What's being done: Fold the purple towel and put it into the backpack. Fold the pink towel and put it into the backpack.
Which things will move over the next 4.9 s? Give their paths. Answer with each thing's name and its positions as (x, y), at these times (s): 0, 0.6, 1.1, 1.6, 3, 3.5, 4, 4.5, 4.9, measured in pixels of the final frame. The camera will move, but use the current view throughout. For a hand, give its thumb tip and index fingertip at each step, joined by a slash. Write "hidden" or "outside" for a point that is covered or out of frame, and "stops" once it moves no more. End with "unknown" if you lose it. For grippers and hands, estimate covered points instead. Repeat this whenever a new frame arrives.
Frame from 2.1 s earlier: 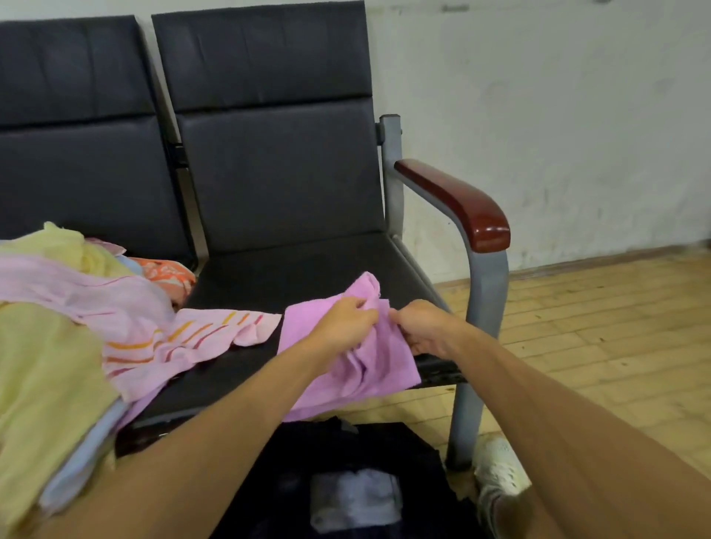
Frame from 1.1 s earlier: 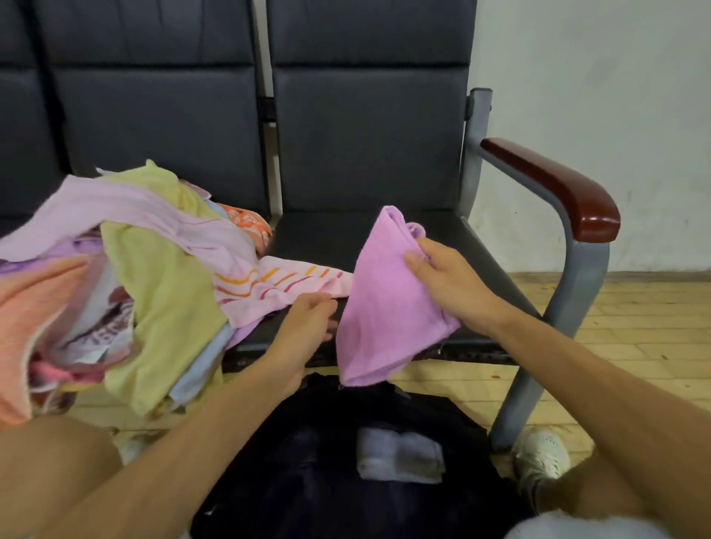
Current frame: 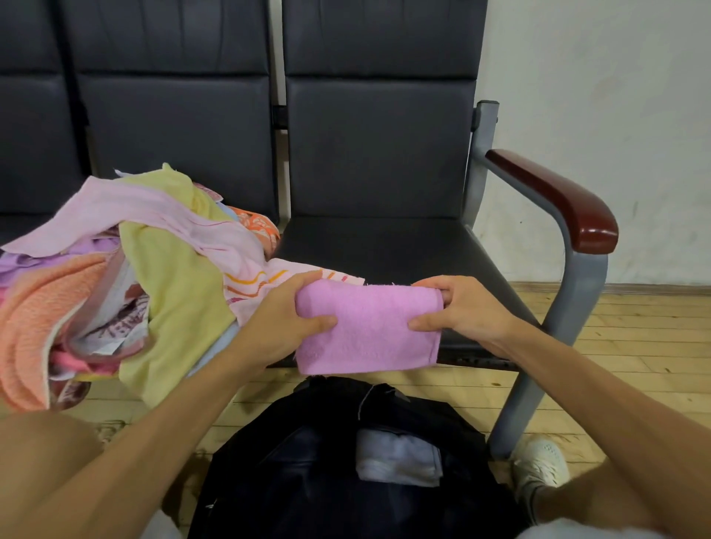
purple towel: (369, 328) (369, 317) (350, 349) (336, 413) (319, 451) (299, 462) stops
pink striped towel: (191, 228) (191, 228) (191, 228) (191, 228) (191, 228) (191, 228) (191, 228) (207, 236) (222, 254)
left hand: (337, 311)/(322, 269) (325, 293)/(308, 297) (322, 347)/(335, 346) (309, 398)/(302, 410) (300, 463)/(296, 468) (300, 375)/(314, 380) (170, 307)/(186, 292) (211, 288)/(225, 278) (268, 283)/(246, 271)
right hand: (409, 327)/(406, 296) (406, 280)/(402, 280) (395, 303)/(394, 336) (369, 417)/(370, 413) (360, 470)/(360, 468) (345, 385)/(342, 391) (242, 298)/(237, 285) (256, 294)/(264, 310) (336, 335)/(339, 346)

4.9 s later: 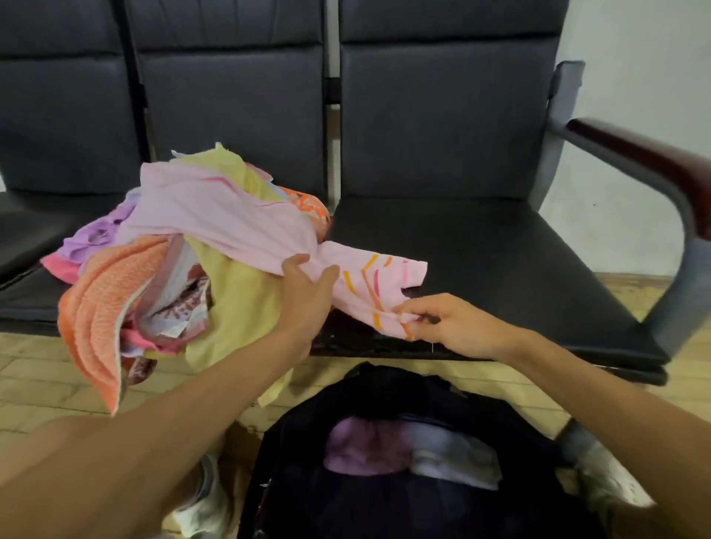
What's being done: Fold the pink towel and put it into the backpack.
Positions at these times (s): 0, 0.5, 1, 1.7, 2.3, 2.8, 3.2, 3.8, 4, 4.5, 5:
pink striped towel: (278, 236) (312, 267) (304, 274) (343, 291) (326, 302) (341, 315) (379, 335) (412, 341) (415, 320) (416, 346) (411, 342)
left hand: (330, 268)/(306, 255) (356, 340)/(377, 308) (300, 306)/(276, 271) (315, 293)/(324, 270) (310, 329)/(315, 330) (302, 307)/(309, 322) (321, 300)/(324, 323) (305, 241)/(312, 237) (286, 219)/(300, 218) (321, 273)/(326, 261) (276, 237)/(282, 250)
right hand: (403, 327)/(408, 339) (404, 306)/(401, 311) (394, 315)/(391, 313) (397, 303)/(401, 296) (382, 287)/(407, 299) (409, 306)/(409, 313) (463, 307)/(442, 304) (561, 222)/(546, 201) (569, 220)/(553, 201) (549, 245)/(552, 216) (558, 257)/(561, 259)

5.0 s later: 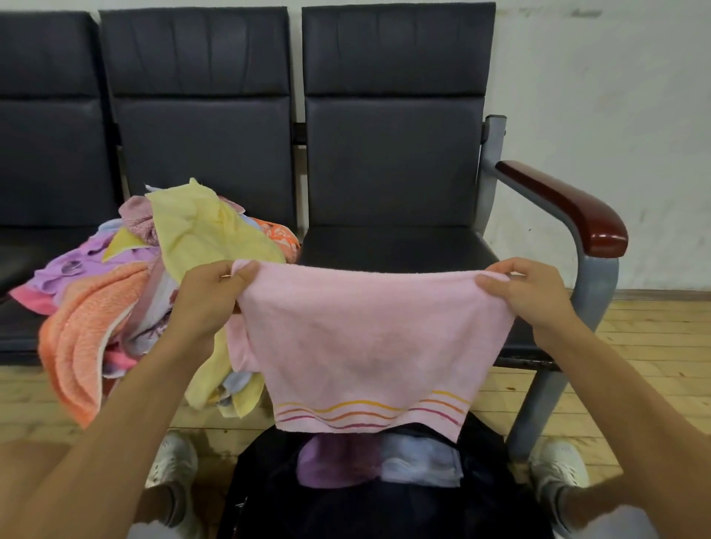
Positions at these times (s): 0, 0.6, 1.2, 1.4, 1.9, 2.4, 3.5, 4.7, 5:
pink striped towel: (369, 345) (372, 365) (363, 353) (365, 361) (361, 351) (368, 377) (372, 341) (391, 306) (391, 276)
left hand: (254, 262)/(259, 272) (261, 286)/(270, 270) (246, 266)/(255, 261) (249, 270)/(262, 267) (244, 269)/(241, 282) (315, 281)/(319, 284) (268, 247)/(270, 237) (314, 216)/(317, 221) (328, 212)/(331, 217)
right hand: (480, 272)/(482, 272) (494, 279)/(485, 265) (494, 267)/(488, 258) (496, 269)/(488, 258) (485, 270)/(483, 280) (434, 316)/(430, 328) (515, 248)/(519, 254) (490, 219)/(483, 224) (477, 209)/(468, 214)

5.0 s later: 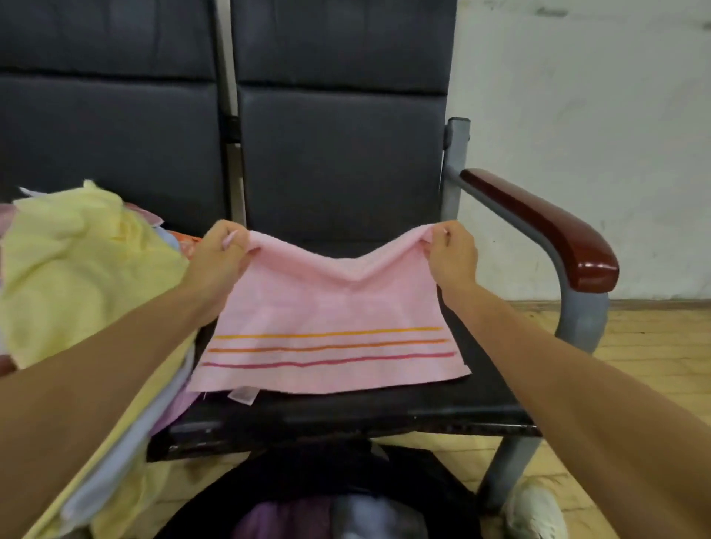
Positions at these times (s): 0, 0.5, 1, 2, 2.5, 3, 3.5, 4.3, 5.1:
pink striped towel: (336, 317) (332, 338) (330, 339) (358, 374) (379, 376) (370, 376) (341, 412) (299, 404) (324, 424)
left hand: (249, 234)/(250, 240) (212, 297)/(226, 306) (217, 340)/(203, 353) (327, 293)/(318, 296) (438, 339)/(447, 358) (325, 382)/(311, 382) (282, 413)/(272, 359) (222, 400)/(214, 391) (265, 443)/(289, 421)
right hand: (442, 229)/(431, 234) (459, 282)/(449, 297) (432, 339)/(439, 323) (418, 364)/(421, 373) (457, 340)/(448, 369) (414, 364)/(426, 376) (377, 374)/(371, 338) (340, 388)/(354, 379) (378, 422)/(364, 408)

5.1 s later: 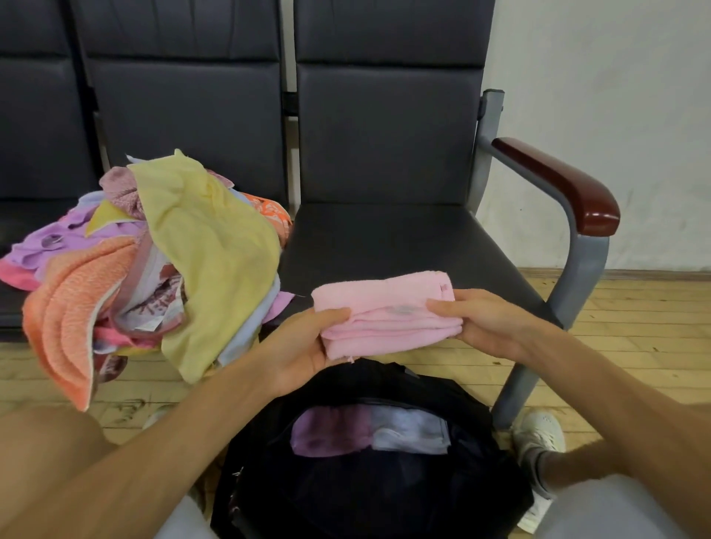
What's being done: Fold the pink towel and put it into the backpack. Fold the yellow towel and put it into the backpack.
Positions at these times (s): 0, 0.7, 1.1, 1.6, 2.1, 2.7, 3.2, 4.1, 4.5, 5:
pink striped towel: (386, 315) (349, 432) (330, 466) stops
yellow towel: (213, 250) (213, 250) (213, 250) (213, 250) (213, 250) (213, 250) (225, 263) (381, 276) (376, 299) (355, 302)
left hand: (352, 315)/(363, 309) (322, 431)/(324, 430) (298, 471)/(300, 467) (303, 452)/(297, 453) (330, 376)/(340, 377) (178, 281)/(193, 269) (207, 281)/(206, 284) (363, 275)/(363, 278) (365, 310)/(373, 303) (326, 292)/(326, 284)
right hand: (425, 306)/(413, 305) (380, 436)/(378, 431) (361, 456)/(359, 456) (365, 466)/(365, 471) (370, 389)/(363, 392) (263, 273)/(260, 270) (260, 278)/(256, 287) (452, 250)/(441, 255) (417, 294)/(414, 293) (392, 290)/(399, 283)

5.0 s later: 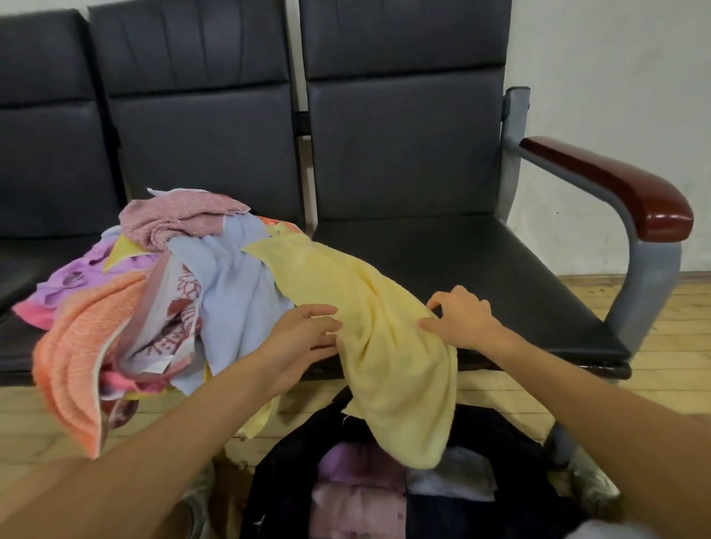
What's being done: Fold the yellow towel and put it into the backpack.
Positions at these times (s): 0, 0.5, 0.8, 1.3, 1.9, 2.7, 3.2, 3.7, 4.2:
yellow towel: (378, 328) (392, 345) (400, 356) (391, 352) (381, 376) (390, 365) (397, 357) stops
left hand: (342, 324)/(343, 314) (349, 340)/(363, 333) (317, 307)/(332, 307) (307, 287)/(320, 283) (308, 289)/(312, 288) (271, 267)/(264, 302) (291, 281)/(303, 288) (270, 286)/(274, 304) (280, 283)/(291, 285)
right hand: (417, 316)/(425, 307) (449, 314)/(447, 311) (453, 324)/(446, 326) (467, 328)/(456, 314) (469, 307)/(463, 301) (494, 279)/(488, 280) (519, 262)/(511, 255) (528, 260)/(536, 254) (512, 284)/(511, 264)

